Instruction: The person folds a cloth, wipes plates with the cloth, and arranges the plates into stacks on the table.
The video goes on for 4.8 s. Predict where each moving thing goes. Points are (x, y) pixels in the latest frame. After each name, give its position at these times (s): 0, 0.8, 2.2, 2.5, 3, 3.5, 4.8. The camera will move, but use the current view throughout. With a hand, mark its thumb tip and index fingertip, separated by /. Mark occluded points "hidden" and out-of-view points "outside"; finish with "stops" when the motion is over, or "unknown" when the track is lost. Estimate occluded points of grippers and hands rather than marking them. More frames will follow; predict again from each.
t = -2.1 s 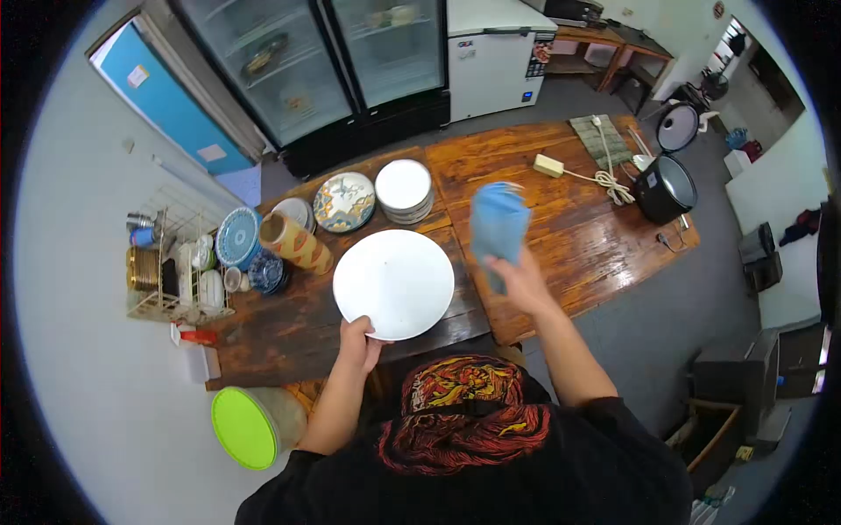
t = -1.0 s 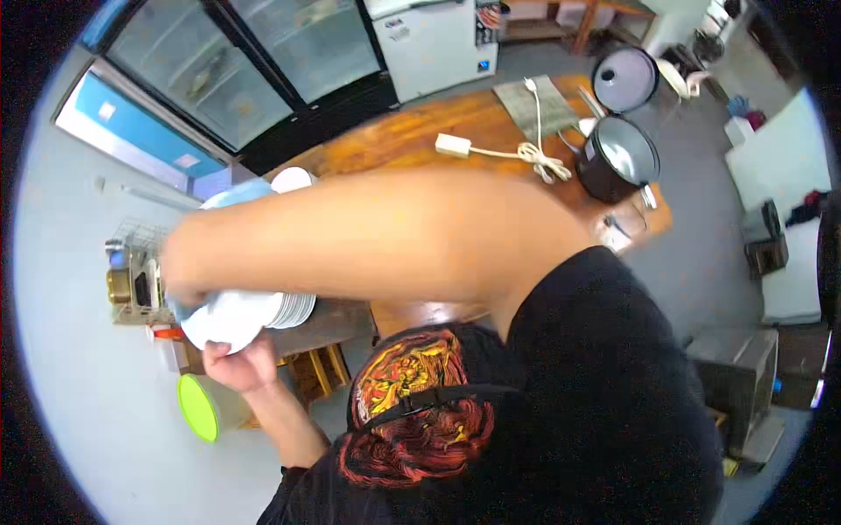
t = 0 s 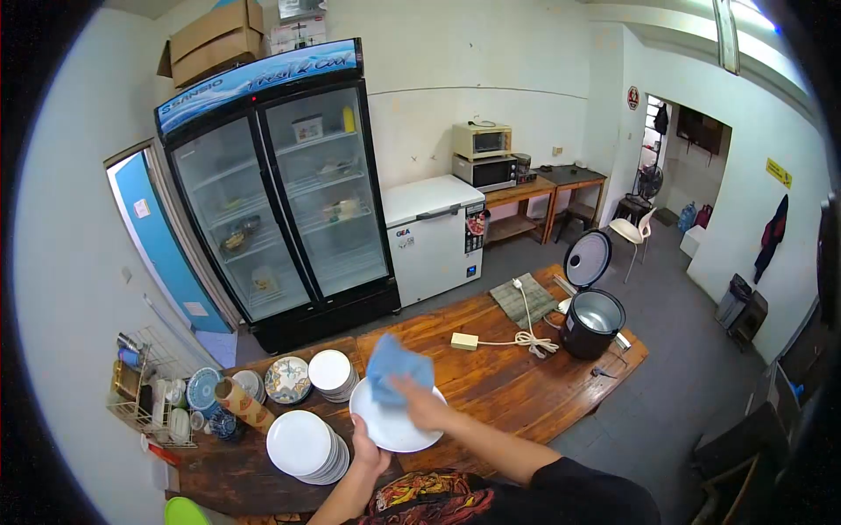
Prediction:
blue cloth: (397, 367) (371, 422) (385, 429) (369, 400) (395, 411) (358, 355) (359, 415)
large white plate: (397, 413) (378, 423) (404, 426) (402, 414) (345, 429) stops
left hand: (352, 416)/(373, 406) (333, 433)/(359, 414) (360, 432)/(381, 420) (355, 418)/(374, 402) (303, 441)/(327, 424) (302, 436)/(328, 421) (309, 436)/(334, 416)
right hand: (409, 401)/(395, 375) (382, 451)/(360, 425) (403, 456)/(376, 434) (383, 432)/(360, 406) (411, 400)/(401, 401) (378, 388)/(369, 370) (361, 456)/(352, 434)

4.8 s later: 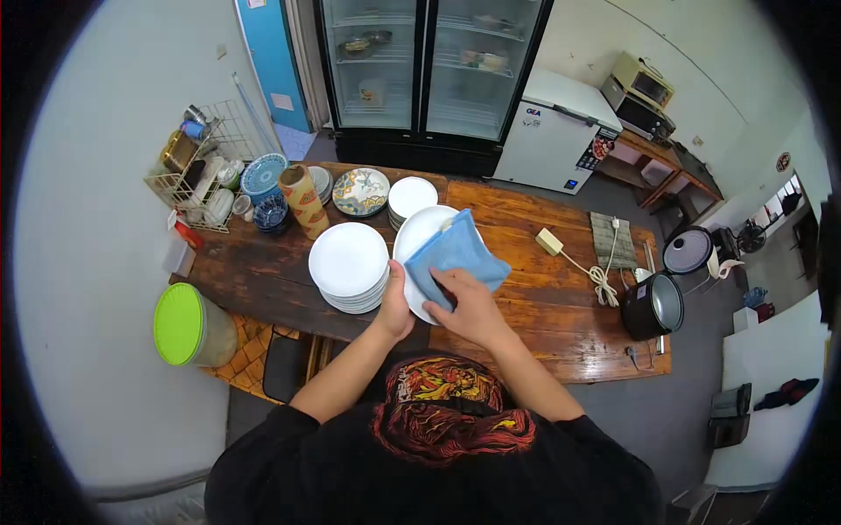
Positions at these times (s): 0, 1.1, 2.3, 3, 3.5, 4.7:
blue cloth: (456, 259) (522, 278) (430, 259) (400, 260) (429, 276) (439, 279)
large white plate: (431, 261) (434, 270) (447, 264) (428, 268) (406, 270) (444, 234)
left hand: (387, 258)/(420, 247) (386, 254)/(421, 251) (400, 249)/(429, 246) (377, 257)/(407, 257) (362, 263)/(391, 262) (391, 238)/(424, 227)
right hand: (433, 305)/(435, 276) (556, 262)/(543, 257) (441, 279)/(433, 257) (409, 278)/(399, 255) (432, 292)/(435, 274) (465, 295)/(443, 274)

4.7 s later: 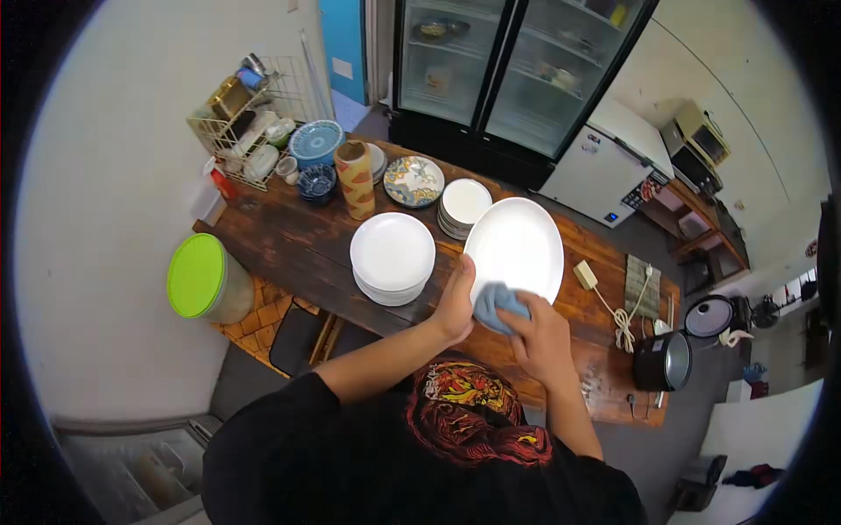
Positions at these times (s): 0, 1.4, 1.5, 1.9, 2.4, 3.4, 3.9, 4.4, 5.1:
blue cloth: (498, 306) (498, 317) (519, 308) (508, 269) (540, 277) (510, 268) (526, 310) (481, 313) (491, 298)
large white plate: (514, 262) (514, 277) (507, 278) (519, 287) (503, 281) (512, 298) (497, 298) (505, 299) (512, 305)
left hand: (461, 255)/(492, 247) (464, 283)/(490, 270) (460, 282)/(486, 270) (467, 287)/(494, 273) (460, 287)/(485, 271) (475, 294)/(496, 279) (453, 292)/(475, 279) (453, 294)/(483, 284) (458, 303)/(488, 289)
right hand: (519, 327)/(505, 302) (514, 338)/(503, 317) (532, 329)/(525, 308) (516, 299)/(514, 274) (540, 293)/(539, 273) (516, 292)/(517, 271) (532, 324)/(528, 309) (495, 339)/(487, 314) (505, 328)/(500, 298)

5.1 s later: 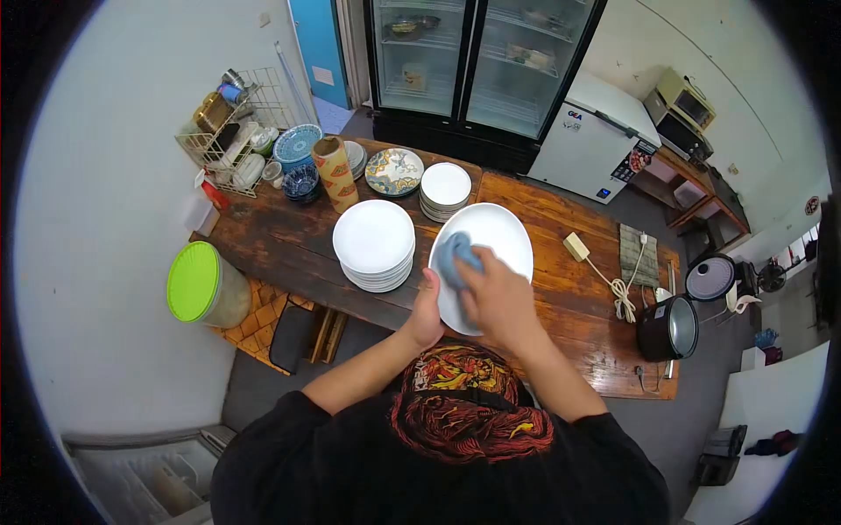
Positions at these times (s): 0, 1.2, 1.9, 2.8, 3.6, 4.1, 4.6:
blue cloth: (456, 259) (501, 269) (511, 297) (551, 283) (495, 265) (398, 290) (461, 264)
large white plate: (482, 266) (469, 264) (517, 291) (544, 303) (458, 275) (416, 272) (426, 280)
left hand: (425, 267)/(458, 255) (418, 264)/(448, 250) (473, 282)/(502, 273) (500, 298)/(521, 285) (393, 262)/(431, 254) (356, 259)/(397, 256) (367, 262)/(410, 262)
right hand: (475, 289)/(465, 258) (511, 291)/(509, 272) (539, 317)/(532, 303) (578, 303)/(575, 290) (501, 283)/(500, 267) (402, 304)/(396, 283) (456, 281)/(459, 265)

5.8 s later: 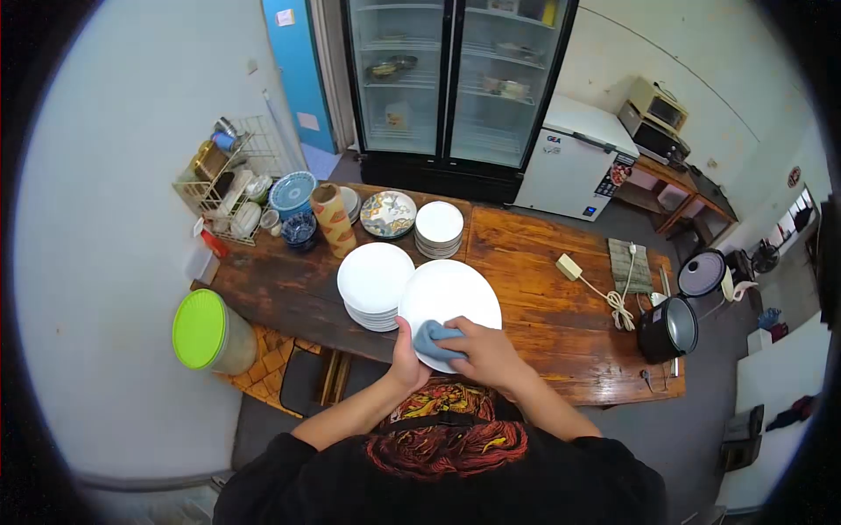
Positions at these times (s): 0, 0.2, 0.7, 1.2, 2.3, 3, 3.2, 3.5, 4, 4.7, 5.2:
blue cloth: (436, 340) (506, 324) (539, 327) (533, 354) stops
large white plate: (449, 314) (446, 309) (470, 325) (501, 340) (373, 275) stops
left hand: (396, 317)/(428, 303) (395, 312)/(424, 299) (439, 309)/(454, 315) (475, 317)/(489, 329) (341, 280)/(333, 292) (342, 283)/(332, 297) (343, 284)/(331, 298) (348, 280)/(331, 297) (403, 199)/(390, 208) (426, 218)/(423, 234) (425, 219)/(423, 233)
right hand: (457, 353)/(444, 337) (511, 330)/(506, 317) (565, 329)/(568, 318) (532, 349)/(522, 351) (402, 278)/(408, 267) (400, 275)/(419, 259) (402, 276)/(422, 260) (406, 277)/(425, 265) (459, 243)/(459, 254) (450, 239)/(452, 243) (458, 228)/(455, 236)

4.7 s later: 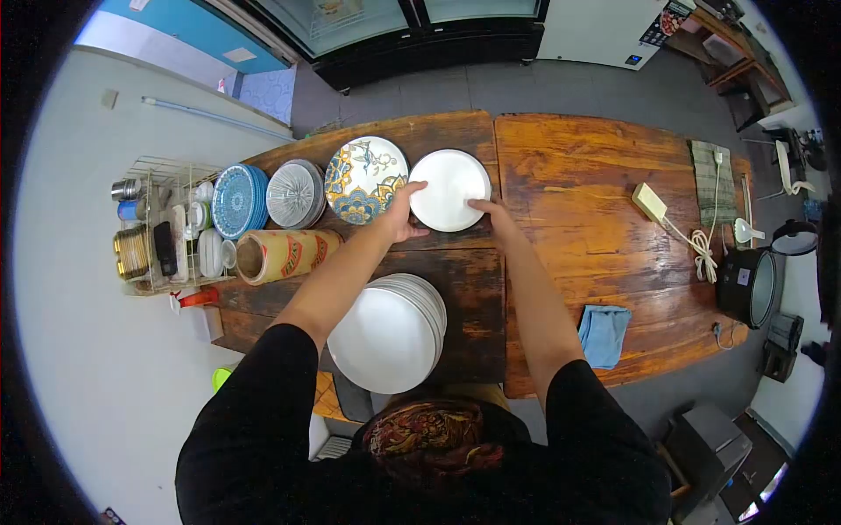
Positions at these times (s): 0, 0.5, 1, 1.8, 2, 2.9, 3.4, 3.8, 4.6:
stack of small black-rimmed white plates: (449, 190) (450, 191) (454, 195) (333, 355) (272, 385) (281, 323) (292, 312) (301, 306) (262, 314)
left hand: (424, 183)/(428, 195) (422, 188)/(428, 196) (425, 185)/(433, 189) (287, 375)/(282, 299) (244, 403)/(243, 345) (271, 334)/(280, 322) (277, 314)/(285, 303) (288, 309)/(293, 297) (241, 331)/(224, 317)
right hand: (473, 202)/(476, 194) (482, 187)/(478, 187) (488, 193)/(479, 184) (410, 406)/(414, 291) (320, 425)/(333, 334) (285, 317)/(292, 299) (304, 312)/(304, 302) (317, 309)/(317, 299) (373, 192)/(400, 187)

